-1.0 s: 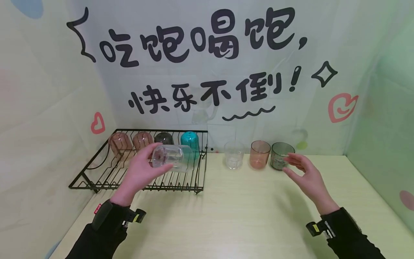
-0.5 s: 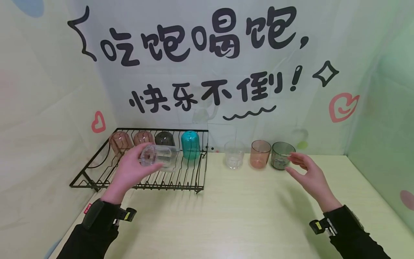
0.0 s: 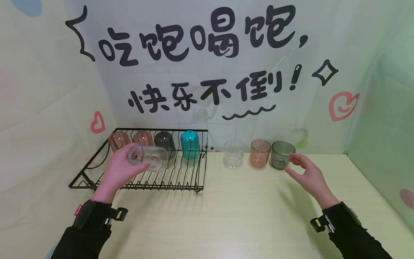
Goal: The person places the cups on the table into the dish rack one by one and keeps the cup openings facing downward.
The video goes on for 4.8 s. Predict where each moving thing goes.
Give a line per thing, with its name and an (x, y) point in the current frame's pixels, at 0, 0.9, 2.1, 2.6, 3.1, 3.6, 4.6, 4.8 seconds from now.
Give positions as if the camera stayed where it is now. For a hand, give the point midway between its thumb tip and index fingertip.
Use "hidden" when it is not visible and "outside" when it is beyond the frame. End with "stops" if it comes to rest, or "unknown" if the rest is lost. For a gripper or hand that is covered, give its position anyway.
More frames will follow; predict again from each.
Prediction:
clear faceted glass cup: (148, 158) (124, 159) (111, 166) (110, 167) (109, 167) (109, 168) (104, 168) (104, 168)
left hand: (143, 152) (120, 152) (114, 159) (113, 163) (113, 165) (112, 164) (113, 157) (117, 156)
right hand: (282, 160) (281, 162) (283, 159) (280, 158) (278, 157) (276, 155) stops

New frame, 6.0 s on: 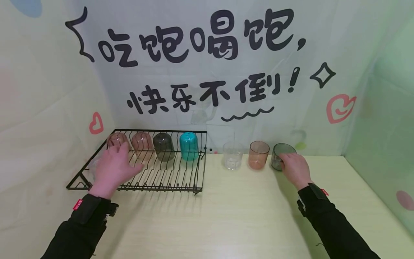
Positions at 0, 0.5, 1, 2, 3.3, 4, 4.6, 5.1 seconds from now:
smoky gray-green glass cup: (283, 157) (285, 158) (287, 159) (289, 161) (271, 156) (260, 153) (251, 153) (244, 154)
left hand: (135, 155) (141, 157) (147, 159) (153, 161) (169, 160) (181, 159) (191, 159) (199, 157)
right hand: (275, 159) (275, 162) (278, 163) (283, 169) (269, 165) (261, 165) (255, 163) (249, 164)

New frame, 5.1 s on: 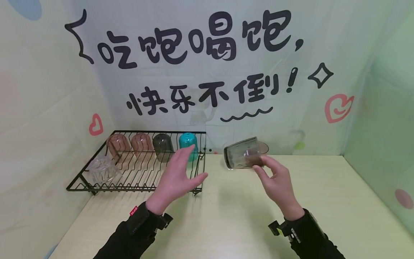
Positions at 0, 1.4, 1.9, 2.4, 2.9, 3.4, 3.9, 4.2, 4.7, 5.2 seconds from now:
smoky gray-green glass cup: (243, 154) (230, 159) (230, 160) (228, 160) (222, 159) (215, 158) (206, 157) (201, 158) (194, 158) (187, 158)
left hand: (198, 158) (217, 160) (217, 159) (215, 159) (211, 158) (204, 157) (197, 156) (192, 155) (186, 156) (180, 155)
right hand: (248, 164) (237, 169) (236, 169) (235, 167) (241, 165) (244, 164) (246, 165) (248, 165) (253, 164) (257, 164)

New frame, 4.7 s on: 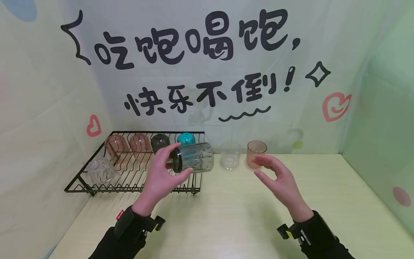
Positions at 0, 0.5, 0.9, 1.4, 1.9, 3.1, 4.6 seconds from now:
smoky gray-green glass cup: (192, 158) (185, 158) (180, 159) (174, 161) (164, 162) (140, 163) (131, 171)
left hand: (184, 156) (178, 156) (174, 157) (168, 158) (158, 158) (136, 157) (129, 164)
right hand: (251, 163) (255, 164) (259, 163) (261, 164) (263, 165) (267, 167) (263, 171)

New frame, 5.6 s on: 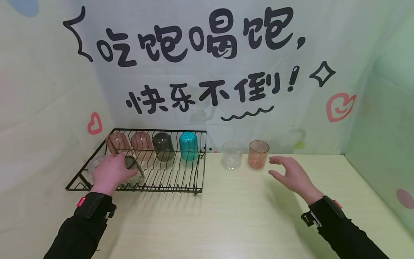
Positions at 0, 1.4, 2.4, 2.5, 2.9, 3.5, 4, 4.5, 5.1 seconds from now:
left hand: (131, 165) (130, 158) (139, 157) (141, 158) (151, 161) (166, 165) (175, 165) (182, 167) (187, 167)
right hand: (264, 164) (261, 156) (258, 155) (257, 155) (256, 155) (254, 155) (251, 156) (251, 157) (256, 160)

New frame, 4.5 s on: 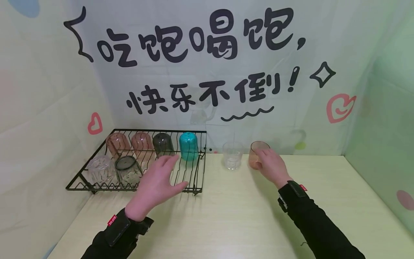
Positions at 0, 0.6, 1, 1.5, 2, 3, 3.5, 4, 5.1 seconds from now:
peach pink glass cup: (259, 155) (260, 157) (261, 159) (262, 161) (261, 162) (254, 158) (248, 156) (242, 155) (235, 157)
left hand: (182, 167) (187, 167) (192, 166) (196, 167) (198, 167) (203, 161) (207, 157) (211, 154) (218, 152)
right hand: (251, 157) (256, 161) (256, 162) (255, 165) (255, 166) (253, 164) (251, 162) (248, 162) (243, 165)

